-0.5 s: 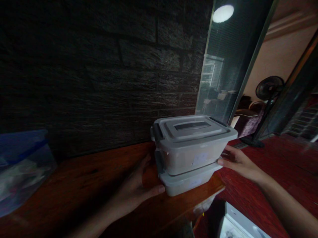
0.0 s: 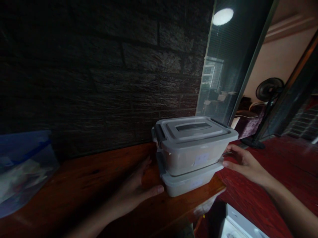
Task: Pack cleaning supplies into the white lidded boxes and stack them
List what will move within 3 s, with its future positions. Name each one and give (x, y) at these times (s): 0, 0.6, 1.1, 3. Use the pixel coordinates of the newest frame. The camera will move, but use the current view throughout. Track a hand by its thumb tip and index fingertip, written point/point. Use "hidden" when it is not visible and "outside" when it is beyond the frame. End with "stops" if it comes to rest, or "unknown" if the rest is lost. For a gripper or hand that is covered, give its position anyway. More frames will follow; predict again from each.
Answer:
left hand: (159, 186)/(154, 157) (161, 180)/(156, 155) (179, 179)/(168, 142) (148, 146)/(150, 147)
right hand: (223, 162)/(221, 152) (232, 150)/(230, 155) (219, 162)/(210, 144) unknown

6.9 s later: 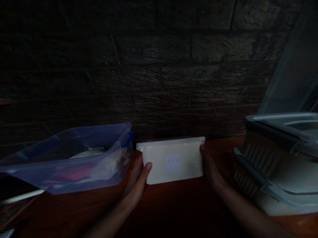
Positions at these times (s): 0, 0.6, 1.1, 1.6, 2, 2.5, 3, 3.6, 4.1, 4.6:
white plastic box with label: (173, 163) (173, 163) (173, 163) (171, 164) (170, 166) (169, 170) (170, 171) (171, 171) (171, 173) (171, 180)
white box lid with grey handle: (171, 141) (171, 141) (171, 141) (170, 141) (168, 142) (167, 145) (168, 145) (169, 146) (169, 148) (170, 153)
left hand: (149, 162)/(148, 152) (149, 162)/(148, 152) (149, 162)/(147, 151) (134, 158)/(144, 151) (131, 155)/(143, 149) (128, 155)/(143, 148) (130, 155)/(142, 149) (131, 155)/(141, 150) (132, 156)/(140, 152) (139, 157)/(141, 158)

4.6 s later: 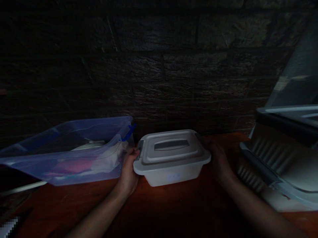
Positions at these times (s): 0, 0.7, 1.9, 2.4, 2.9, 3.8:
white plastic box with label: (173, 174) (173, 182) (173, 186) (175, 181) (174, 181) (177, 171)
white box lid with grey handle: (172, 147) (172, 153) (173, 155) (173, 152) stops
left hand: (140, 150)/(141, 151) (144, 151)/(144, 149) (139, 152)/(144, 146) (138, 154)/(143, 149) (138, 147)/(143, 145) (137, 142)/(142, 139)

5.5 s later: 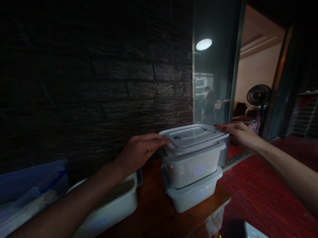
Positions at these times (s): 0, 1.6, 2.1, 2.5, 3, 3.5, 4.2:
white plastic box with label: (105, 204) (105, 204) (105, 204) (98, 207) (103, 213) stops
left hand: (162, 145)/(172, 144) (118, 153)/(127, 145) (77, 181)/(86, 168) (71, 196)/(80, 183) (65, 206)/(74, 197) (64, 208)/(76, 197) (49, 211)/(62, 198)
right hand: (220, 130)/(216, 131) (215, 124)/(208, 127) (103, 187)/(101, 175) (132, 168)/(135, 163) (131, 174)/(133, 171) (130, 177)/(132, 170) (128, 172)/(132, 169)

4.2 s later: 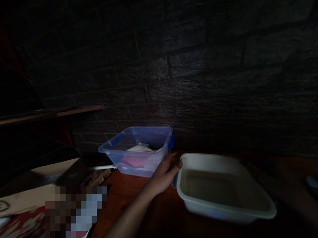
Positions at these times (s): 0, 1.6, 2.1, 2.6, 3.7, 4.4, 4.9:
white plastic box with label: (220, 189) (211, 188) stops
pink cleaning cloth: (134, 161) (140, 150) (144, 140) (148, 122) (210, 141) (212, 151) (207, 142)
left hand: (182, 163)/(181, 154) (143, 147)/(144, 145) (141, 132)/(140, 130) (141, 115)/(141, 118) (203, 146)/(208, 137) (181, 118)/(182, 122) (171, 112)/(174, 116)

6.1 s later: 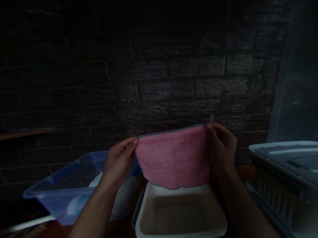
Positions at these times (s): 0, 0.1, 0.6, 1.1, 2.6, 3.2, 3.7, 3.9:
pink cleaning cloth: (175, 158) (175, 157) (171, 162) (173, 158) (176, 159) (177, 159) (175, 159) (171, 172)
left hand: (141, 141)/(143, 139) (141, 141)/(142, 141) (134, 139)/(137, 144) (137, 141)/(139, 141) (137, 141)/(139, 144) (140, 141)/(140, 141) (140, 141)/(141, 141) (140, 139)/(144, 141)
right hand: (209, 126)/(206, 125) (211, 125)/(208, 126) (204, 128)/(203, 134) (208, 126)/(208, 132) (210, 127)/(209, 131) (213, 128)/(211, 131) (206, 131)/(205, 134) (187, 155)/(185, 158)

